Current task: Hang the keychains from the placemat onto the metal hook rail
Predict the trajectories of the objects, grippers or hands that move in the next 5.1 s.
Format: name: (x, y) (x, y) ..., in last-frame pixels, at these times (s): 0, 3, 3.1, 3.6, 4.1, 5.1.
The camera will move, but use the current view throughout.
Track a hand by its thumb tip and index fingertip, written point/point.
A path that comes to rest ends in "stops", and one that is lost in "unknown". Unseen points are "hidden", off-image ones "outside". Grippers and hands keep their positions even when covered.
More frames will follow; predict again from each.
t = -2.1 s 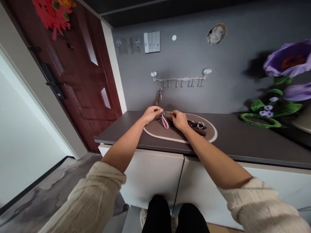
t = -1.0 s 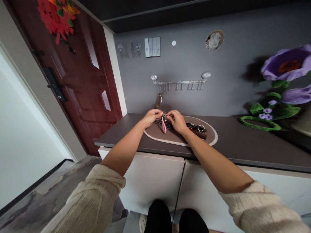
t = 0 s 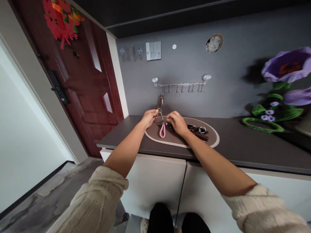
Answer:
pink loop keychain: (163, 129) (165, 131) (165, 131) (165, 131) (163, 128) (161, 123)
silver keys on a ring: (160, 115) (164, 98) stops
left hand: (160, 110)/(159, 112) (158, 111)/(159, 114) (158, 112)/(159, 114) (166, 123)/(165, 124) (165, 120)/(165, 121) (162, 114)/(163, 112)
right hand: (168, 119)/(166, 119) (168, 96)/(167, 98) (169, 98)/(168, 99) (171, 119)/(169, 120) (170, 121)/(168, 122) (164, 117)/(164, 115)

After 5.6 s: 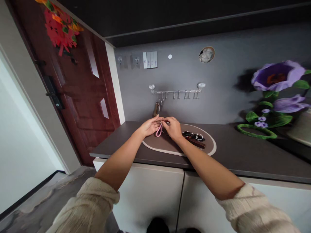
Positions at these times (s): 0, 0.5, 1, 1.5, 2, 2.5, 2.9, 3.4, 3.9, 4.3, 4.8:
pink loop keychain: (159, 129) (163, 127) (168, 114) (167, 104) (166, 107) stops
small bunch of metal keys: hidden hidden (160, 129) (160, 129) (160, 129) (160, 129) (160, 129) (161, 130) (160, 129) (161, 126) (160, 122)
left hand: (158, 116)/(163, 119) (158, 115)/(160, 116) (157, 119)/(158, 122) (157, 120)/(158, 123) (156, 119)/(158, 122) (155, 119)/(156, 121) (156, 123)/(157, 123) (160, 127)/(161, 127) (159, 125)/(160, 126) (159, 122)/(160, 123) (160, 119)/(159, 120)
right hand: (163, 121)/(162, 120) (165, 119)/(164, 119) (169, 105)/(168, 107) (167, 97)/(166, 97) (167, 101)/(166, 101) (167, 103)/(167, 102) (168, 111)/(168, 109) (166, 126)/(164, 127) (166, 128)/(163, 128) (163, 126)/(162, 127) (161, 121)/(161, 122)

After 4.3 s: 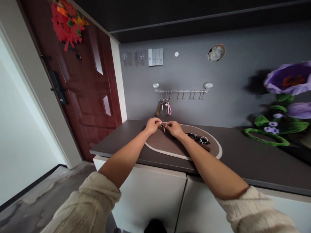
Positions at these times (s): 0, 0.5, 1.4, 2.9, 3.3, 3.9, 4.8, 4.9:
small bunch of metal keys: (164, 127) (163, 122) (168, 121) (173, 106) (172, 106) (172, 106) hidden hidden
left hand: (162, 122)/(163, 123) (163, 120)/(162, 120) (163, 119)/(163, 121) (162, 122)/(163, 123) (161, 122)/(163, 123) (171, 131)/(173, 130) (170, 132)/(172, 133) (169, 131)/(171, 132)
right hand: (166, 126)/(165, 127) (164, 122)/(164, 123) (170, 118)/(170, 120) (173, 100)/(172, 102) (174, 103)/(174, 104) (179, 122)/(178, 121) (180, 129)/(177, 127) (180, 129)/(177, 127)

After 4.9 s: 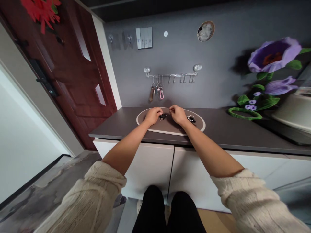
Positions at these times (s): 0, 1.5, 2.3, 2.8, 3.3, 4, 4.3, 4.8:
black-headed keys: (162, 116) (168, 106) (172, 85) (171, 87) stops
left hand: (162, 113)/(163, 114) (162, 107)/(162, 110) (160, 108)/(161, 111) (161, 108)/(161, 111) (161, 110)/(162, 110) (167, 117)/(167, 115) (165, 116)/(166, 116) (164, 113)/(165, 113)
right hand: (171, 111)/(168, 109) (171, 104)/(169, 106) (174, 83)/(172, 85) unknown

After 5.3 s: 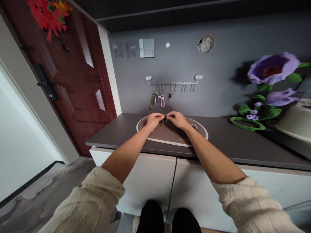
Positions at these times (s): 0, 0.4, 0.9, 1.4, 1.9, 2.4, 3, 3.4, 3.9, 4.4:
black-headed keys: (165, 120) (164, 119) (167, 116) (174, 105) (177, 94) stops
left hand: (164, 117)/(164, 116) (164, 116)/(164, 115) (165, 117)/(166, 115) (166, 119)/(167, 121) (166, 120)/(167, 122) (166, 120)/(167, 122) (166, 121)/(167, 123) (170, 123)/(171, 122) (181, 132)/(181, 132) (179, 129)/(178, 130)
right hand: (168, 117)/(166, 117) (167, 116)/(166, 117) (170, 113)/(168, 114) (177, 102)/(176, 102) (179, 91)/(178, 91) (179, 94)/(178, 95) (180, 99)/(179, 99) (183, 109)/(181, 109) (188, 120)/(186, 118) (187, 120)/(185, 119)

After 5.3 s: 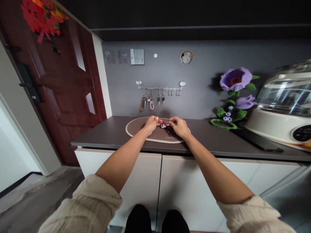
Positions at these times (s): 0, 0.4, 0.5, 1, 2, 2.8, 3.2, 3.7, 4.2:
keys on a red cord: (163, 124) (163, 122) (163, 122) (164, 120) (166, 116) (170, 110) (168, 111) (169, 110) (173, 105)
left hand: (158, 117)/(160, 120) (158, 115)/(159, 117) (158, 114)/(158, 116) (158, 113)/(158, 116) (156, 114)/(157, 116) (158, 109)/(159, 111) (157, 112)/(158, 113) (157, 112)/(158, 113) (160, 114)/(160, 118)
right hand: (170, 122)/(168, 121) (167, 124)/(166, 124) (167, 125)/(166, 124) (166, 124)/(164, 124) (168, 112)/(168, 113) (169, 103)/(170, 103) (169, 102)/(168, 102) (170, 101)/(168, 100) (174, 95)/(172, 94)

